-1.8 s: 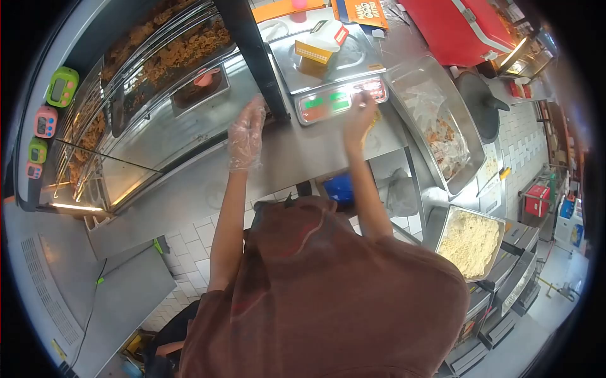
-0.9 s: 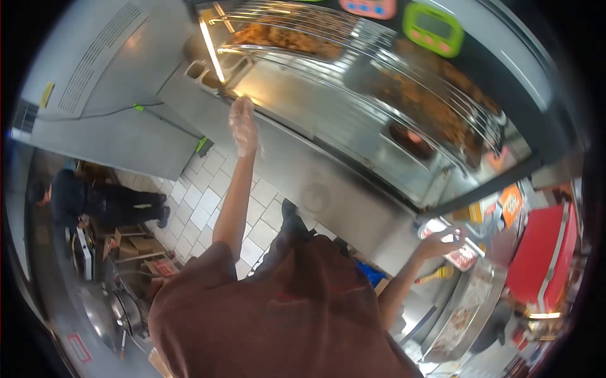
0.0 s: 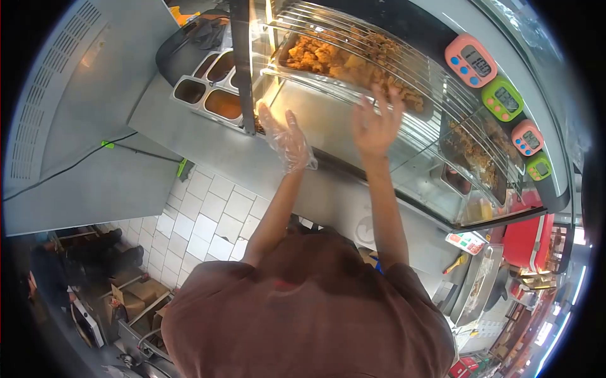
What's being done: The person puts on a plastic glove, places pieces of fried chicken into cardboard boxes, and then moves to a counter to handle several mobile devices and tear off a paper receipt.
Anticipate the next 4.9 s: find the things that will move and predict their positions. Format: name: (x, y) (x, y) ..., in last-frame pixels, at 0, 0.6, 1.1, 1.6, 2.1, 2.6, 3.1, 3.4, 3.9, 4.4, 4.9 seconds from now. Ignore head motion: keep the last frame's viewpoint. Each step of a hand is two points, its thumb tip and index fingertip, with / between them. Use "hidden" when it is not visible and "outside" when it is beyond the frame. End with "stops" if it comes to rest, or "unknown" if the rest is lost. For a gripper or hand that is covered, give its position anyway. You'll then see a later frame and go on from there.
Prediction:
handful of fried chicken pieces: (301, 53) (308, 49) (305, 49) (300, 58) (348, 144) (513, 241) (498, 196) (483, 203) (493, 215) (482, 217) (482, 217)
sliding glass warmer door: (369, 118) (462, 162) stops
left hand: (289, 112)/(264, 104) (327, 60)/(313, 43) (316, 60)/(317, 53) (327, 72)/(328, 52) (373, 155)/(383, 146) (514, 256)/(515, 247) (501, 206)/(498, 202) (492, 209)/(490, 200) (506, 212)/(505, 205) (489, 218)/(491, 211) (494, 208)/(495, 203)
right hand: (359, 106)/(363, 99) (391, 196)/(393, 192) (368, 217)/(367, 216) (370, 216)/(367, 215) (385, 239)/(383, 238) (415, 287)/(410, 286) (406, 288)/(399, 287) (405, 285)/(398, 285) (400, 285)/(392, 285) (398, 287)/(389, 287) (395, 286)/(387, 285)

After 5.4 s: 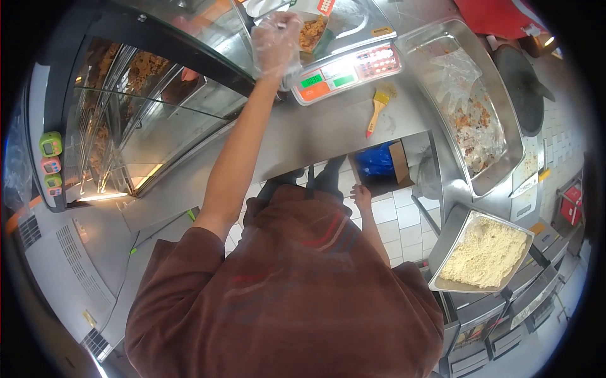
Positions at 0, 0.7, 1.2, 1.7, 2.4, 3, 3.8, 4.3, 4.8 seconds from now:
small piece of fried chicken: hidden hidden hidden (97, 184) (97, 168) (258, 141) (287, 27) stops
sliding glass warmer door: (128, 128) (128, 128) (128, 128) (128, 128) (128, 128) (128, 128) (144, 132) (110, 167) (107, 177)
left hand: (302, 23)/(298, 22) (106, 204)/(104, 205) (94, 169)/(94, 171) (92, 187)/(90, 187) (96, 170)/(95, 171) (234, 155)/(246, 152) (222, 188)/(228, 187) (201, 191)/(207, 189) (192, 193)/(203, 189)
right hand: (355, 184)/(353, 187) (294, 141)/(304, 151) (267, 158)/(275, 162) (297, 154)/(302, 158) (305, 162)/(309, 165) (316, 161)/(317, 162) (213, 132)/(210, 109) (158, 178)/(154, 156) (209, 119)/(218, 118)

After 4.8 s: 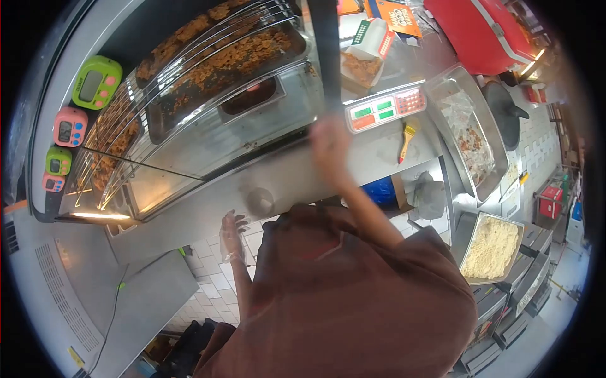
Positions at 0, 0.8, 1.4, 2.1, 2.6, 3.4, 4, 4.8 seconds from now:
white carton with green and orange lid: (365, 58) (398, 165) (443, 319) (491, 307) (520, 289) (554, 217) (558, 156) (543, 76)
handful of fried chicken pieces: (361, 70) (383, 180) (433, 319) (483, 308) (514, 291) (550, 222) (556, 162) (543, 80)
left hand: (231, 216)/(238, 213) (353, 201)/(354, 188) (431, 315)/(433, 306) (490, 309)/(487, 304) (518, 273)/(511, 272) (549, 201)/(545, 200) (553, 146)/(546, 144) (556, 141)/(549, 138)
right hand: (312, 128)/(317, 129) (400, 197)/(395, 199) (430, 330)/(428, 326) (481, 317)/(479, 312) (512, 301)/(511, 296) (552, 228)/(550, 225) (560, 167)/(557, 165) (550, 94)/(547, 92)

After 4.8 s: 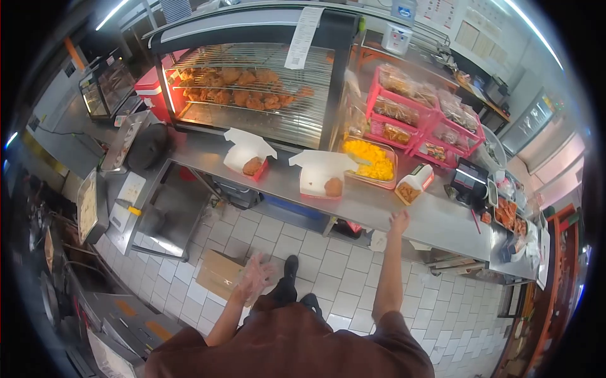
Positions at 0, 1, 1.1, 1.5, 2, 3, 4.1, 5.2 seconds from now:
white and red box with chicken: (248, 158) (248, 158) (248, 158) (248, 154) (272, 165) (292, 171) (368, 189) (404, 194)
white and red box with chicken: (322, 177) (322, 177) (322, 177) (322, 177) (322, 177) (322, 177) (400, 210) (419, 206)
clear plastic glove: hidden (293, 179) (320, 182) (361, 203) (416, 221) (444, 181) stops
left hand: (253, 257)/(263, 255) (302, 194)/(302, 185) (309, 205)/(315, 196) (259, 166)/(257, 157) (288, 181)/(285, 180) (305, 191)/(308, 174) (381, 212)/(374, 213) (450, 283)/(438, 281)
right hand: (401, 210)/(400, 210) (308, 186)/(312, 177) (329, 187)/(333, 181) (369, 210)/(369, 208) (418, 228)/(421, 226) (430, 204)/(431, 205) (411, 228)/(410, 226) (445, 335)/(440, 335)

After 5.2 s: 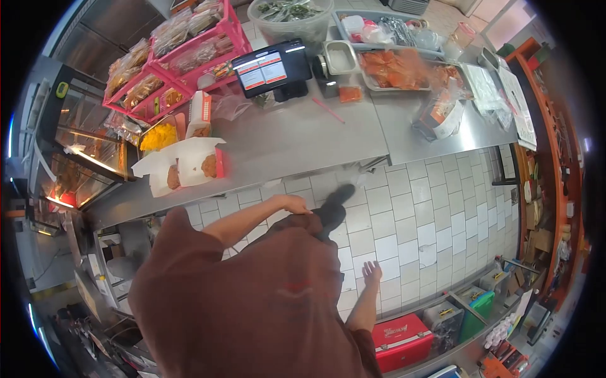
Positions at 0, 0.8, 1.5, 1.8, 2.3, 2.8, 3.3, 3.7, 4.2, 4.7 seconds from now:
long paper receipt: hidden hidden hidden hidden (576, 173) (573, 170) (570, 167) (577, 155) (572, 148) (573, 145)
left hand: (314, 215)/(300, 215) (478, 212)/(473, 214) (499, 197)/(492, 195) (512, 189)/(507, 189) (552, 170)/(551, 170) (561, 157)/(561, 155) (566, 152)/(565, 153) (554, 125)/(553, 119) stops
right hand: (377, 261)/(375, 260) (435, 269)/(430, 268) (512, 242)/(511, 243) (532, 215)/(531, 214) (568, 179)/(568, 179) (565, 171)/(565, 168) (564, 172)/(563, 173) (573, 163)/(573, 165) (569, 156)/(568, 157) (568, 152)/(567, 153)

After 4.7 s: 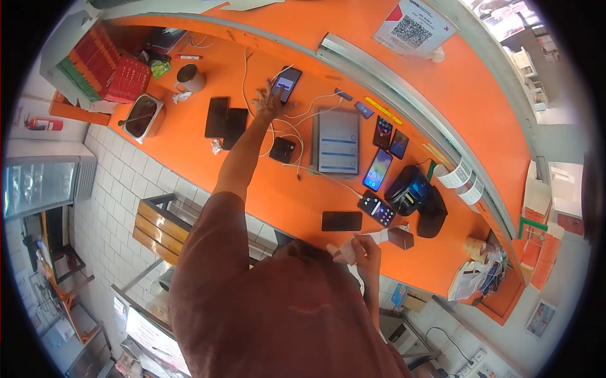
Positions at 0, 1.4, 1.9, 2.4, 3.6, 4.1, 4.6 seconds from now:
long paper receipt: (346, 252) (396, 287) (396, 279) (426, 253) (383, 277) (374, 249) (367, 252)
curled paper receipt: (472, 192) (472, 192) (472, 192) (472, 192) (373, 278) hidden hidden
left hand: (296, 107)/(281, 85) (383, 243)/(377, 247) (353, 243)/(344, 243) (369, 229)/(364, 230) (369, 252)/(368, 251) (377, 237)/(372, 230) (368, 238)/(364, 235)
right hand: (353, 241)/(353, 240) (381, 264)/(390, 265) (390, 270)/(391, 267) (441, 227)/(452, 218) (370, 266)/(368, 265) (379, 264)/(385, 254) (399, 236)/(409, 236)

